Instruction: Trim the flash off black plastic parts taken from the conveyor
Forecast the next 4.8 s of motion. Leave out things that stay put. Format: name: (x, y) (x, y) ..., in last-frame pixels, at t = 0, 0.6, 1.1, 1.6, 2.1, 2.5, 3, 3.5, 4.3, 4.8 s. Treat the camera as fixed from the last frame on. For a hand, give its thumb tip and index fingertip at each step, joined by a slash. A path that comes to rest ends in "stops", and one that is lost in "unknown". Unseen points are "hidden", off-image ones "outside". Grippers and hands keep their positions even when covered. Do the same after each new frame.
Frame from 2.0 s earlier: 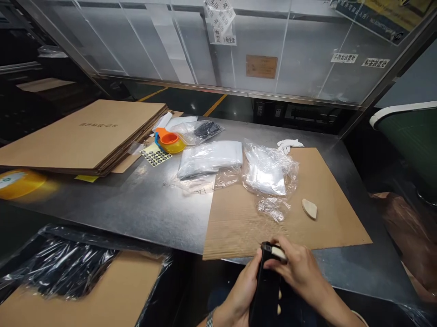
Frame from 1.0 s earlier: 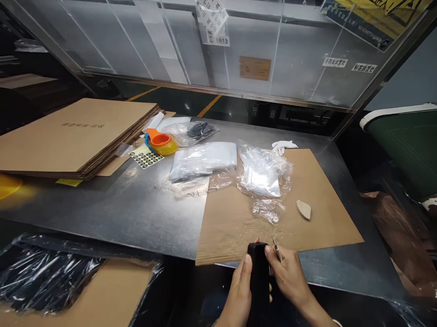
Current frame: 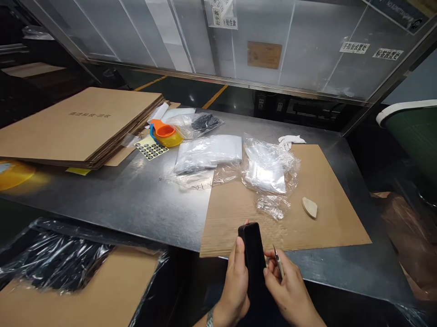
black plastic housing: (254, 263) (251, 259) (251, 256) (263, 262) (255, 237) (258, 230) hidden hidden (259, 232) (265, 251)
cream-handled craft knife: (279, 265) (278, 267) (280, 261) (296, 232) (325, 238) stops
small clear plastic bag: hidden hidden hidden hidden hidden hidden (270, 182) (277, 186) (247, 205) (248, 216)
right hand: (264, 272)/(261, 263) (266, 266)/(260, 255) (264, 264)/(259, 252) (281, 230)/(277, 239) (313, 232)/(313, 224) (295, 204)/(290, 200) (269, 187)/(271, 183) (281, 179)/(282, 184) (266, 229)/(266, 226) (277, 256)/(275, 268)

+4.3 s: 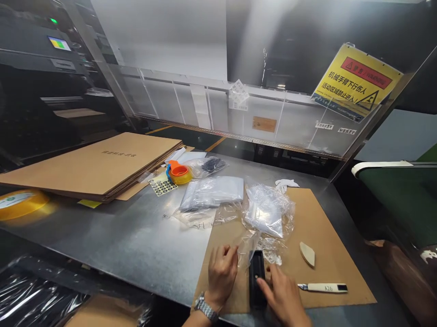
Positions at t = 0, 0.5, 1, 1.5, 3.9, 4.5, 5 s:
black plastic housing: (257, 279) (263, 307) (261, 301) (260, 291) hidden hidden hidden
black plastic housing: hidden hidden hidden hidden outside (369, 253) outside
beige wedge-shaped sponge: (308, 253) (308, 253) (308, 253) (308, 253) (308, 253) (308, 253) (292, 290)
small clear plastic bag: (247, 246) (247, 260) (247, 270) (261, 280) hidden hidden hidden
left hand: (235, 253)/(241, 249) (244, 276)/(249, 277) (254, 297)/(260, 292) (250, 275)/(258, 274) unknown
right hand: (264, 276)/(264, 273) (275, 313)/outside (268, 306)/(264, 308) (270, 275)/(270, 288) outside (289, 292)/(283, 272) (295, 304)/(284, 273)

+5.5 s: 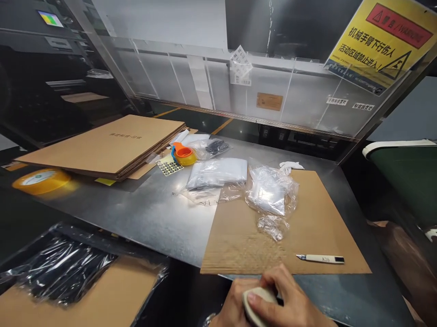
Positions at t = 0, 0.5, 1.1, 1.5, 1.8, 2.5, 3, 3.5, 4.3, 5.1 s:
black plastic housing: hidden hidden (252, 287) (243, 267) (252, 297) (255, 284) (249, 278) (253, 283) (262, 293) (259, 293)
beige wedge-shaped sponge: (258, 304) (261, 306) (263, 274) (265, 274) (266, 275) (255, 286) (260, 300) (294, 243) (304, 227) (304, 227)
left hand: (273, 319)/(265, 321) (273, 320)/(262, 318) (250, 288)/(251, 243) (233, 243)/(243, 235) (245, 255)/(273, 293) (244, 250)/(267, 252) (250, 248)/(259, 259) unknown
right hand: (267, 310)/(256, 285) (267, 305)/(261, 289) (268, 292)/(263, 260) unknown

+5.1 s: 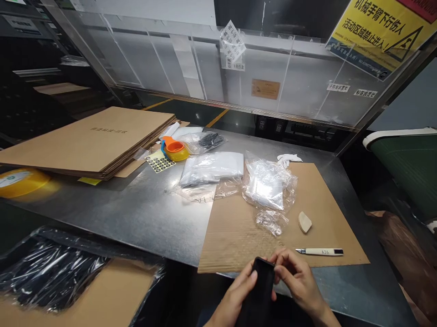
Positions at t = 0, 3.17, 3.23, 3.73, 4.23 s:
black plastic housing: (258, 294) (206, 269) (205, 269) (206, 271) (215, 263)
cream-handled craft knife: (320, 252) hidden hidden hidden (265, 289)
left hand: (256, 269)/(267, 259) (173, 278)/(185, 245) (172, 279)/(184, 245) (173, 285)/(183, 251) (190, 254)/(200, 232)

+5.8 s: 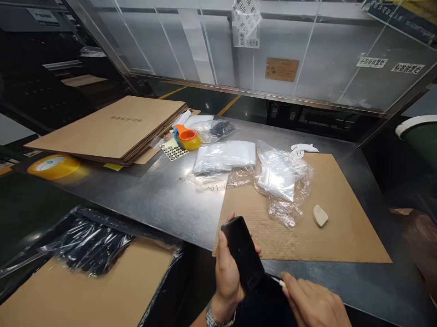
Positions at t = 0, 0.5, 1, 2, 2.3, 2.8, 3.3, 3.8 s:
black plastic housing: (242, 253) (245, 255) (247, 253) (271, 274) (278, 295) (279, 296) (262, 270) (273, 289)
cream-handled craft knife: (283, 283) hidden hidden (278, 290) (293, 262) (296, 260) (290, 276) (298, 247)
left hand: (223, 231)/(231, 213) (226, 234)/(232, 216) (229, 230)/(238, 214) (266, 239)/(279, 248) (273, 253)/(292, 271) (273, 255)/(290, 277) (249, 237)/(257, 231) (265, 249)/(273, 244)

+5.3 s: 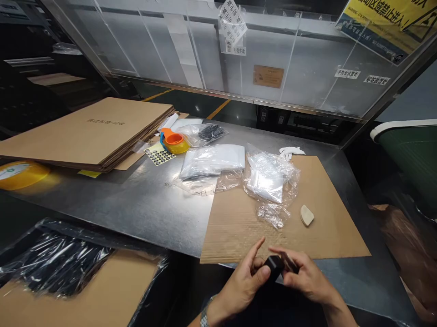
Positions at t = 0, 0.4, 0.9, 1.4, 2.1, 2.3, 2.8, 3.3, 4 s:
black plastic housing: (272, 272) (264, 260) (259, 282) (259, 284) (260, 285) (260, 285) (263, 288) stops
cream-handled craft knife: (290, 264) (291, 284) (280, 274) (273, 276) (273, 270) (277, 266) (273, 273) (273, 265) (276, 254)
left hand: (270, 267)/(265, 238) (243, 238)/(247, 230) (258, 274)/(246, 243) (261, 277)/(246, 246) (261, 280)/(247, 248) (262, 280)/(249, 249) (262, 284)/(251, 250) (264, 288)/(252, 252) (270, 296)/(262, 257)
right hand: (279, 270)/(270, 249) (278, 282)/(278, 265) (279, 281)/(270, 263) (276, 280)/(268, 266) (275, 275)/(268, 264) (278, 270)/(271, 263) (276, 277)/(268, 264) (274, 270)/(268, 261) (262, 265)/(265, 271)

